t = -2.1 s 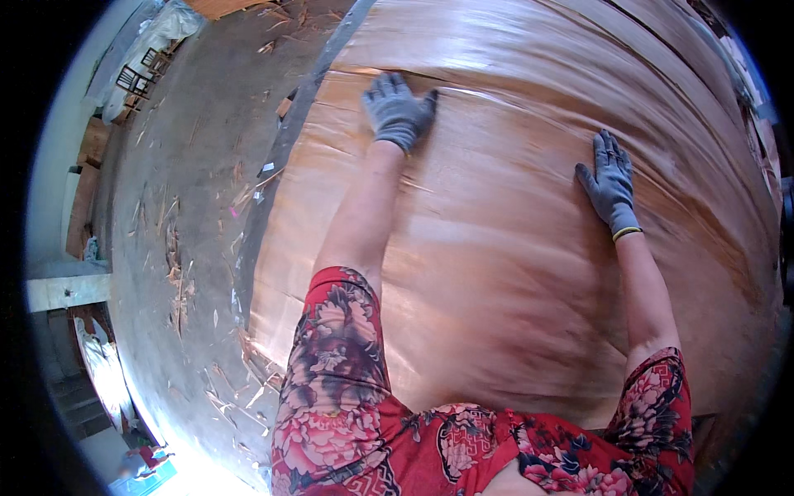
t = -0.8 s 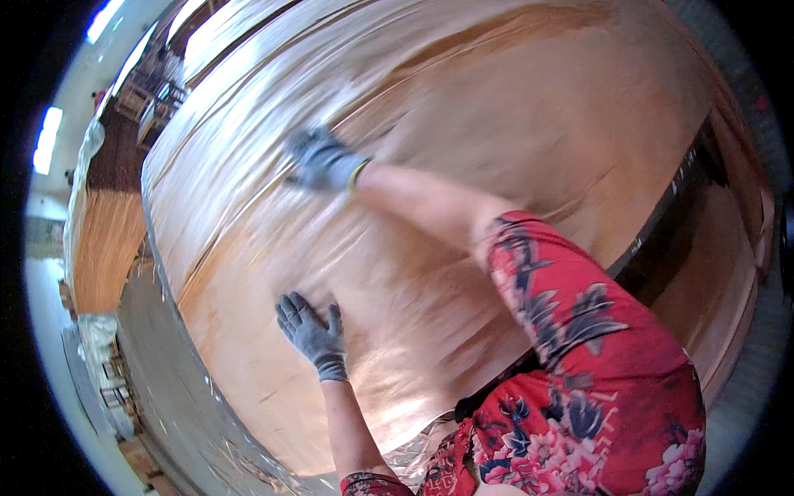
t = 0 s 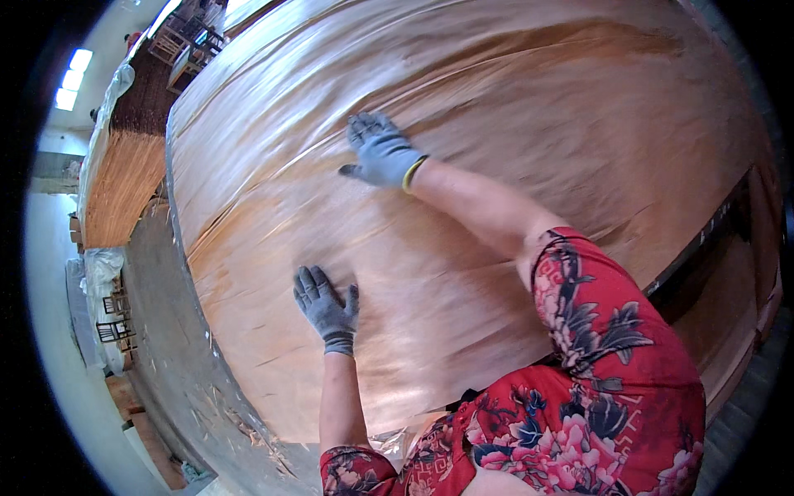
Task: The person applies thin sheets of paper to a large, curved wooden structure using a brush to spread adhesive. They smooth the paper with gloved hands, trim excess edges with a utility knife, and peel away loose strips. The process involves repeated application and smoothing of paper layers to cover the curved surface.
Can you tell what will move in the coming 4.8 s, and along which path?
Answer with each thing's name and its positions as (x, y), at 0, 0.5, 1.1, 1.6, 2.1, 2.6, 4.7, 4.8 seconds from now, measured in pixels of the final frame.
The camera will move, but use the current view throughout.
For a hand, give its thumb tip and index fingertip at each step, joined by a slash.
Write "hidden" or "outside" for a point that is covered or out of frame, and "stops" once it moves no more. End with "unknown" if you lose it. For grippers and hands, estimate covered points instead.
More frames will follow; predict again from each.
left hand: (352, 287)/(314, 266) (357, 284)/(319, 265) (352, 278)/(315, 260) (295, 276)/(266, 265) (350, 322)/(323, 308) (394, 392)/(376, 379) (530, 69)/(506, 48) (535, 64)/(510, 44)
right hand: (345, 167)/(351, 122) (311, 178)/(321, 136) (419, 189)/(427, 138) (459, 311)/(470, 265) (438, 248)/(445, 211) (480, 223)/(479, 193) (672, 111)/(664, 107) (669, 104)/(661, 100)

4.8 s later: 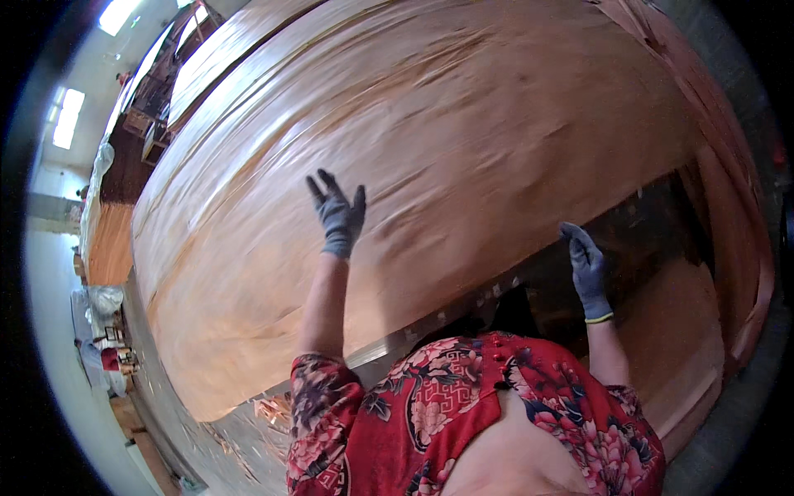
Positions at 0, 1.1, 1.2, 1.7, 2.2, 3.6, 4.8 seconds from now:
left hand: (359, 191)/(322, 175) (400, 201)/(373, 178) (400, 200)/(372, 177) (381, 153)/(362, 140) (405, 132)/(378, 115) (393, 259)/(367, 236) (428, 229)/(382, 220)
right hand: (574, 240)/(567, 227) (449, 88)/(455, 64) (491, 70)/(503, 52) (588, 175)/(598, 163) (582, 266)/(588, 270) (591, 308)/(594, 302) (506, 86)/(503, 87)

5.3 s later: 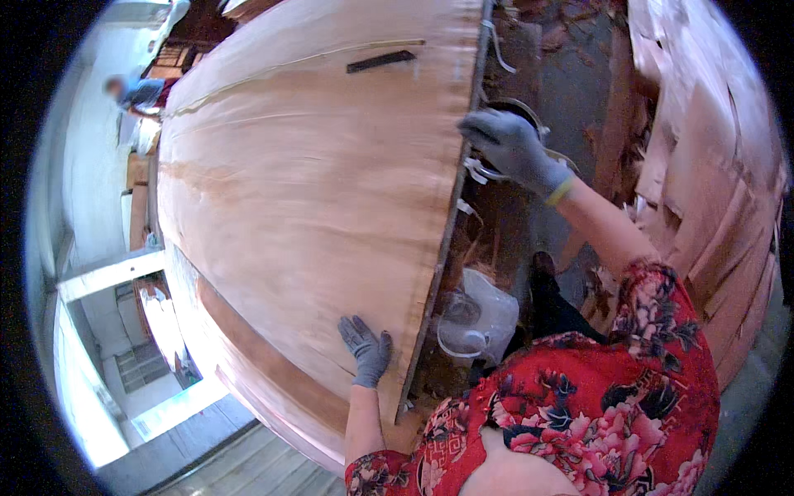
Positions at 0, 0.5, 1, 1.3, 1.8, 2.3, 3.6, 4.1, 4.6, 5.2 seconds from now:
black utility knife: (380, 61) (381, 66) (329, 178) (372, 339) (379, 426) (340, 399) (304, 346) (324, 359) (377, 390) (460, 416)
short pointed veneer strip: hidden hidden hidden hidden hidden hidden (403, 340) (403, 340) (393, 346) (365, 347)
left hand: (385, 335)/(353, 318) (404, 334)/(369, 317) (402, 318)/(370, 303) (382, 331)/(379, 310) (410, 427)/(416, 418) (380, 409)/(380, 401) (367, 364)/(372, 367) (363, 364)/(367, 363) (357, 367)/(360, 367) (349, 371)/(351, 368)
right hand: (467, 137)/(465, 129) (380, 63)/(381, 60) (330, 174)/(316, 162) (376, 321)/(360, 321) (389, 419)/(366, 415) (332, 389)/(335, 384) (310, 342)/(311, 337) (333, 356)/(335, 350) (393, 388)/(393, 385) (472, 413)/(475, 408)

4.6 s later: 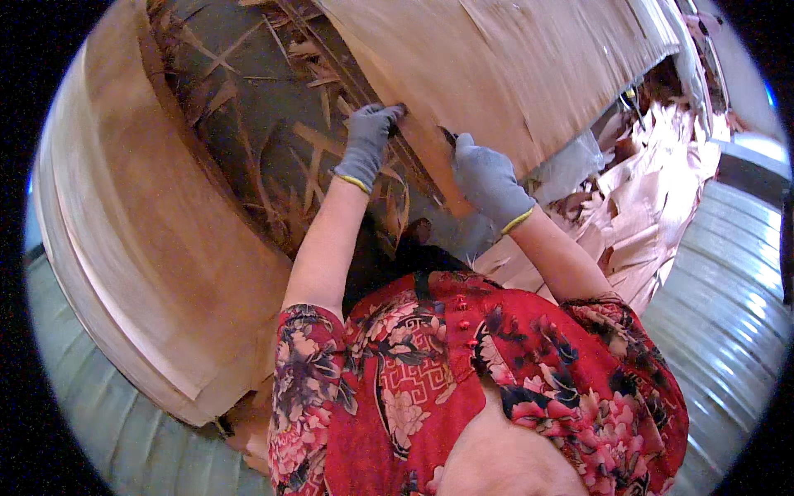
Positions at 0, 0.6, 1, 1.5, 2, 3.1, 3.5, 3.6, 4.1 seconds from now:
black utility knife: (455, 144) (505, 244) (520, 173) (582, 183) (622, 171) outside hidden hidden hidden
short pointed veneer strip: (404, 130) (363, 108) (236, 267) (264, 299) (219, 177) (121, 21) (126, 22) (129, 13) hidden
left hand: (403, 103)/(399, 108) (368, 105)/(367, 105) (230, 268)/(234, 280) (278, 316)/(279, 324) (213, 187)/(212, 211) unknown
right hand: (465, 160)/(469, 154) (508, 253)/(515, 246) (518, 179)/(524, 173) (581, 179)/(582, 173) (629, 146)/(627, 136) outside unknown

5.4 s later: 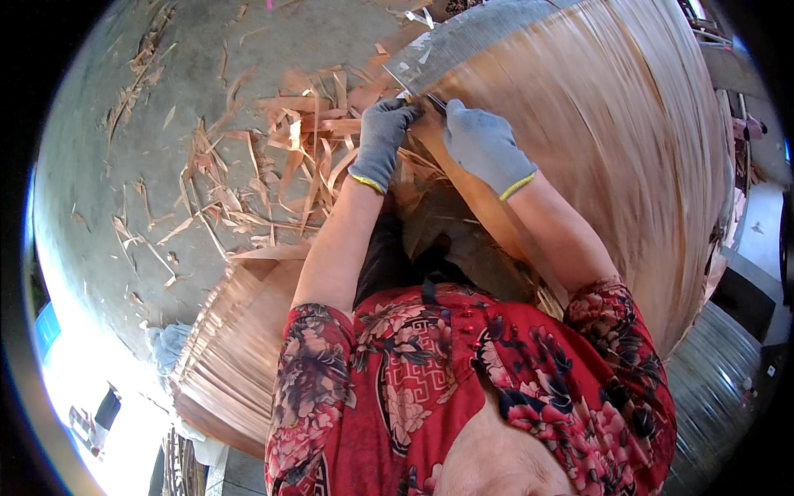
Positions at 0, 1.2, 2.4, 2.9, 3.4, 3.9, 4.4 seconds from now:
black utility knife: (443, 109) (538, 248) (561, 325) (527, 338) (447, 385) (440, 406) (461, 414)
long narrow veneer strip: (474, 192) (443, 161) (386, 174) hidden hidden hidden hidden
left hand: (417, 109)/(417, 104) (467, 157)/(454, 148) (366, 133)/(368, 128) (355, 131)/(334, 113) (570, 242)/(604, 215) (599, 326)/(629, 307) (610, 374)/(629, 364)
right hand: (452, 122)/(463, 121) (540, 258)/(547, 258) (560, 328)/(564, 324) (522, 342)/(524, 342) (440, 387)/(434, 390) (439, 408)/(441, 405) (462, 412)/(466, 411)

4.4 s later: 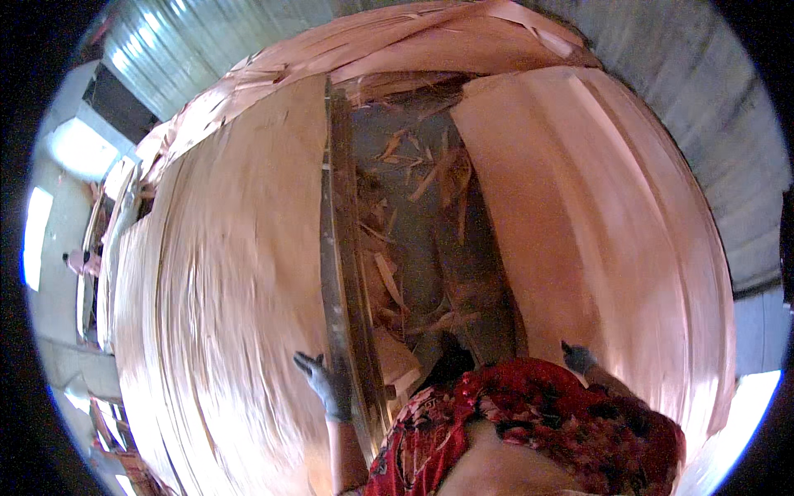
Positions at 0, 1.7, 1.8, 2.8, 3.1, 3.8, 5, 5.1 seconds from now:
black utility knife: (567, 350) (442, 45) (434, 39) (319, 102) (323, 125) (322, 136) hidden hidden
wide reddish-brown veneer strip: hidden (278, 113) (278, 113) (278, 113) (278, 113) (278, 125) (221, 85) (217, 88)
left hand: (335, 347)/(294, 345) (305, 113)/(290, 116) (306, 112)/(291, 115) (279, 98)/(269, 106) (275, 102)/(262, 108) (273, 99)/(261, 107) (229, 57)/(227, 61) (223, 48)/(220, 52)
right hand: (564, 354)/(562, 339) (438, 47)/(445, 49) (431, 42)/(437, 44) (320, 99)/(319, 104) (323, 123)/(324, 126) (320, 137)/(325, 137) (243, 31)/(235, 39) (252, 44)/(239, 50)

